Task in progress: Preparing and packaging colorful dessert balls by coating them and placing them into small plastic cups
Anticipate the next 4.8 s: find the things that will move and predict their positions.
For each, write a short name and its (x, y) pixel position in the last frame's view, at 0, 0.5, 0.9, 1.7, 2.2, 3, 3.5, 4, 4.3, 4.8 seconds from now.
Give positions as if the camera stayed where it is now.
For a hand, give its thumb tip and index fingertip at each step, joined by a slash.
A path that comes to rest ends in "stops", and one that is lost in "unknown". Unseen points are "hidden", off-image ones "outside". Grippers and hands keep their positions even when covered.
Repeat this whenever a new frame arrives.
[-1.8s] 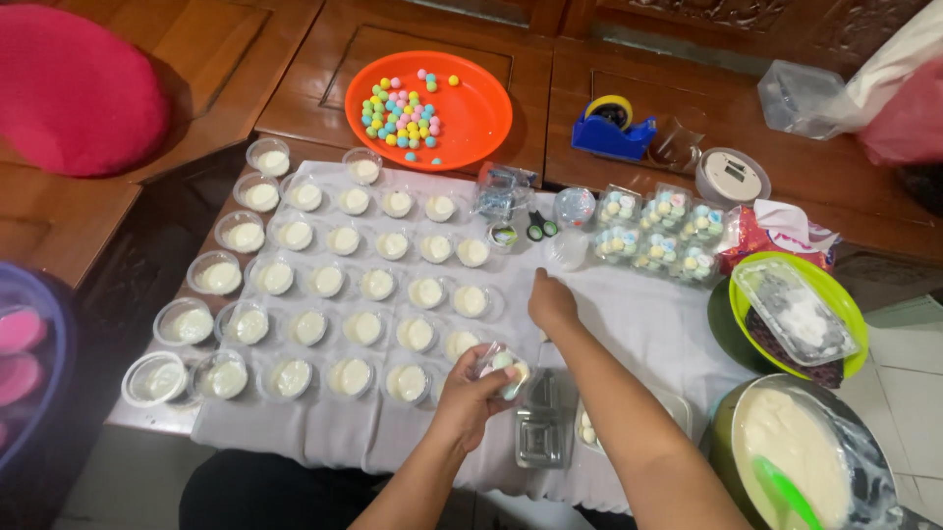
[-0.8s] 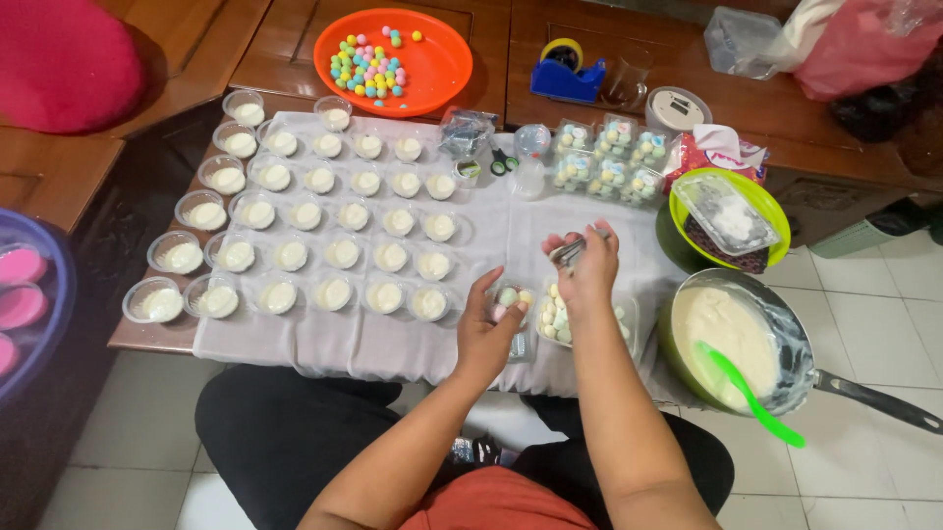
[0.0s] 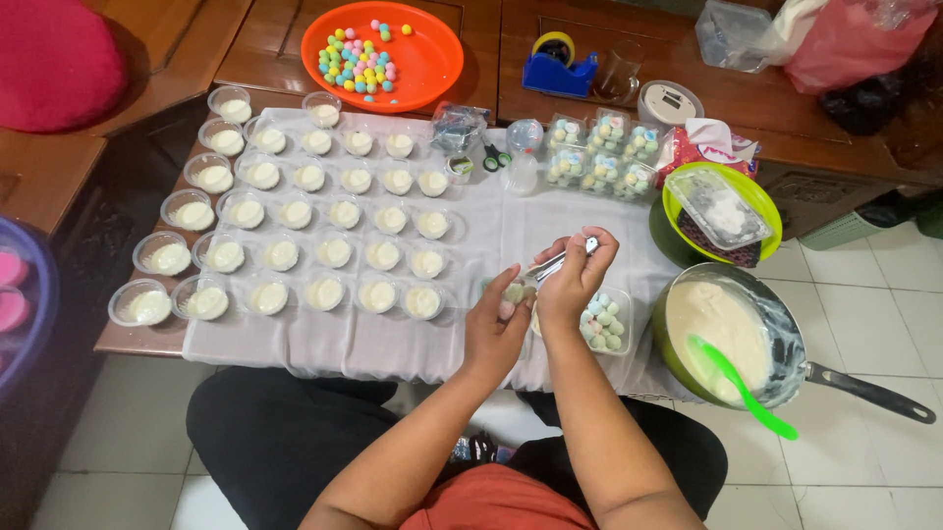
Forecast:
small metal stapler: (560, 261) (559, 263) (553, 272) (560, 274) (600, 251) (593, 246) (616, 257) (619, 258) hidden hidden
small clear clamshell box: (513, 297) (523, 299) (527, 300) (531, 296) (519, 292) (555, 268) (530, 246) (527, 212) stops
left hand: (533, 307)/(520, 269) (533, 308)/(531, 276) (533, 307)/(537, 277) (542, 316)/(532, 289) (530, 302)/(525, 279) (567, 278)/(569, 240) (526, 260)/(512, 239) (523, 207)/(530, 197) (531, 260)/(534, 249) (504, 353)/(499, 348)
right hand: (584, 240)/(588, 231) (587, 241)/(582, 237) (597, 242)/(585, 238) (595, 251)/(585, 246) (642, 235)/(639, 231) (639, 220)/(634, 217) (657, 236)/(654, 236) (656, 234)/(654, 234) (605, 243)/(609, 237) (602, 248)/(608, 246)

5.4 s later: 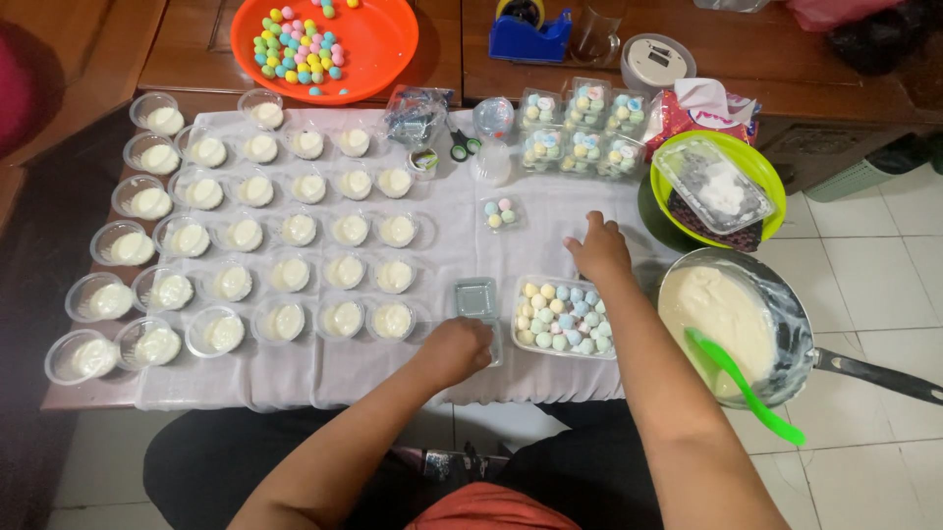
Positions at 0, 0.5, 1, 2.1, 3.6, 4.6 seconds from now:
small clear clamshell box: (479, 318) (481, 323) (486, 342) (500, 339) stops
left hand: (484, 352)/(481, 346) (456, 323)/(461, 320) (491, 327)/(492, 328) (486, 310)/(497, 307) stops
right hand: (571, 237)/(593, 221) (500, 321)/(487, 326) (510, 348)/(518, 349) (575, 331)/(580, 317) (573, 348)/(572, 336) (571, 349)/(578, 338)

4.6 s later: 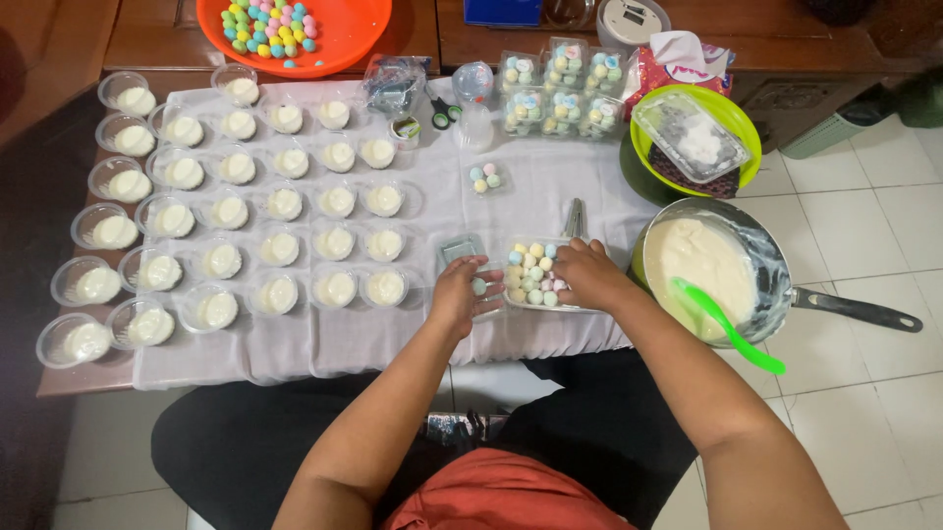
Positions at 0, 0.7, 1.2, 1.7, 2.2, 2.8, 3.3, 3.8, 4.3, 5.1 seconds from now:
small clear clamshell box: (486, 289) (493, 285) (491, 286) (492, 286) (492, 284) (505, 286) (505, 285) (498, 285) (484, 285) (495, 282)
pink dessert ball: hidden hidden hidden hidden hidden (512, 280) (511, 279) (508, 277) (491, 275) (510, 283)
right hand: (560, 294)/(566, 284) (568, 272)/(571, 264) (558, 283)/(566, 278) (564, 290)/(564, 284) (567, 289)/(572, 281) (579, 248)/(588, 258) (579, 303)/(589, 295) (550, 267)/(556, 262) (522, 291)/(524, 279) (503, 301)/(510, 283)

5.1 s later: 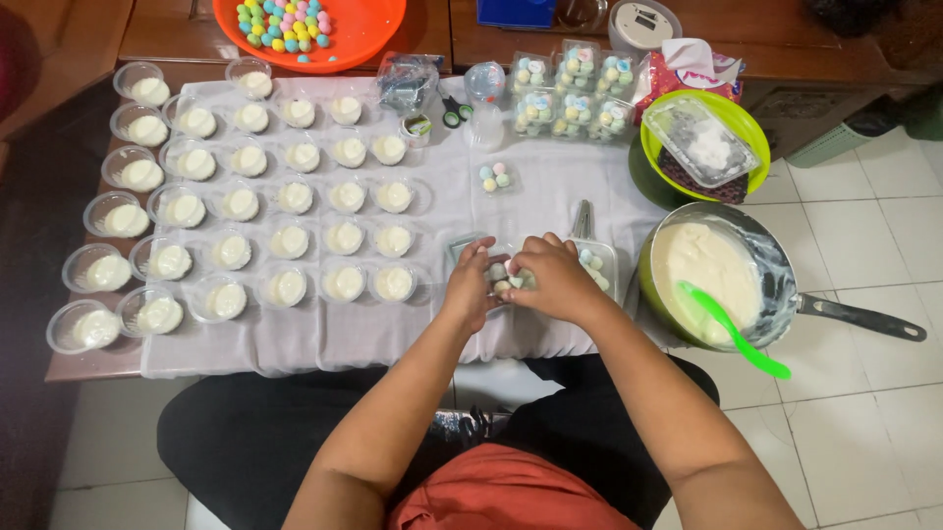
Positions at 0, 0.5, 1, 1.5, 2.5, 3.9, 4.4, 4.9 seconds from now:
small metal stapler: (584, 219) (584, 219) (581, 210) (589, 174) (546, 221) (544, 248) (578, 222) (544, 227)
small clear clamshell box: (501, 278) (469, 261) (463, 229) (484, 244) (505, 258) (523, 270) (490, 259) hidden
pink dessert ball: (516, 280) (472, 260) (473, 256) (475, 251) (496, 272) hidden (486, 257) hidden
pale green dessert ball: (501, 287) (459, 270) (470, 254) (485, 234) hidden hidden hidden hidden
left hand: (480, 248)/(488, 238) (460, 245)/(458, 240) (468, 225)/(456, 222) (503, 244)/(469, 205) (519, 268)/(501, 231) (532, 276)/(526, 256) (490, 266)/(478, 248) (454, 214)/(436, 186)
right hand: (509, 298)/(517, 279) (544, 237)/(562, 255) (581, 218)/(591, 217) (605, 145)/(612, 125) (580, 190)/(584, 181) (604, 217)/(587, 206) (612, 188)/(605, 197) (542, 226)/(544, 204)

